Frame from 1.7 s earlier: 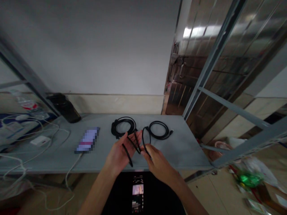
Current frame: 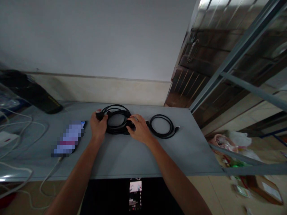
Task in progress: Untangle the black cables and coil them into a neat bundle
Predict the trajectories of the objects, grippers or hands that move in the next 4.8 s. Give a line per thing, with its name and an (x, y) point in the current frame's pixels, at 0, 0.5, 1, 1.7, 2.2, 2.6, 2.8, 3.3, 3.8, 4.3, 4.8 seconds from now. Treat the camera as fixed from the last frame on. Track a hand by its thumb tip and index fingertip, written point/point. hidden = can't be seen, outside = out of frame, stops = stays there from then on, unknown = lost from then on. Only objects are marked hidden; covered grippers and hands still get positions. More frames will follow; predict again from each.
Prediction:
black cable: (162, 126) (162, 126) (162, 126) (162, 126) (166, 127) (174, 138) (153, 161) (149, 170) (155, 170) (153, 177) (154, 173)
left hand: (107, 115)/(103, 111) (107, 113)/(99, 109) (104, 115)/(108, 112) (111, 114)/(110, 112) (118, 117)/(119, 115) (152, 159)/(155, 152) (161, 165)/(164, 155) (112, 164)/(121, 147) (44, 155)/(57, 148) (52, 154)/(64, 150) (104, 154)/(113, 146)
right hand: (127, 127)/(126, 121) (128, 125)/(127, 124) (128, 125)/(128, 124) (138, 126)/(139, 119) (157, 136)/(159, 133) (172, 143)/(167, 146) (156, 170)/(149, 155) (194, 162)/(187, 169) (260, 168)/(249, 169) (264, 168)/(241, 162) (226, 164)/(207, 155)

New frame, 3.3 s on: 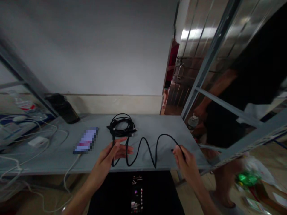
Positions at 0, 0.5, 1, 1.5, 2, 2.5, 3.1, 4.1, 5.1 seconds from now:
black cable: (144, 149) (148, 145) (145, 148) (147, 147) (140, 140) (126, 119) (123, 120) (124, 123) (130, 122)
coiled black cable bundle: (122, 128) (122, 128) (122, 128) (122, 128) (122, 128) (122, 128) (122, 128) (123, 127) (131, 127)
left hand: (123, 143)/(127, 139) (80, 142)/(87, 138) (84, 143)/(91, 140) (116, 141)/(121, 140) (137, 132)/(144, 132) (116, 112)/(120, 111) (116, 117)/(118, 116) (117, 123)/(113, 119) (120, 119)/(120, 118)
right hand: (176, 147)/(174, 156) (217, 146)/(216, 151) (215, 143)/(208, 145) (191, 142)/(184, 141) (148, 144)/(142, 142) (121, 139)/(124, 136) (122, 134)/(123, 132) (130, 130)/(128, 127) (124, 138)/(126, 134)

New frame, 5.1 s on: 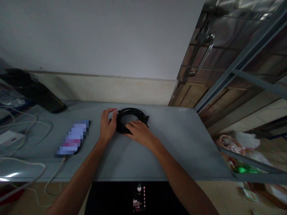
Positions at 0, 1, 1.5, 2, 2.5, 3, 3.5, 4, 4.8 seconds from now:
black cable: (131, 119) hidden hidden hidden hidden hidden hidden hidden (194, 100)
coiled black cable bundle: (131, 121) (162, 122) (162, 122) (162, 122) (162, 122) (162, 122) (159, 122) (165, 121) (166, 123)
left hand: (116, 111)/(117, 109) (115, 111)/(116, 112) (118, 112)/(119, 112) (118, 113)/(119, 112) (118, 112)/(119, 112) (118, 112)/(119, 112) (118, 112)/(119, 113) (119, 113)/(121, 114) (123, 115)/(123, 116)

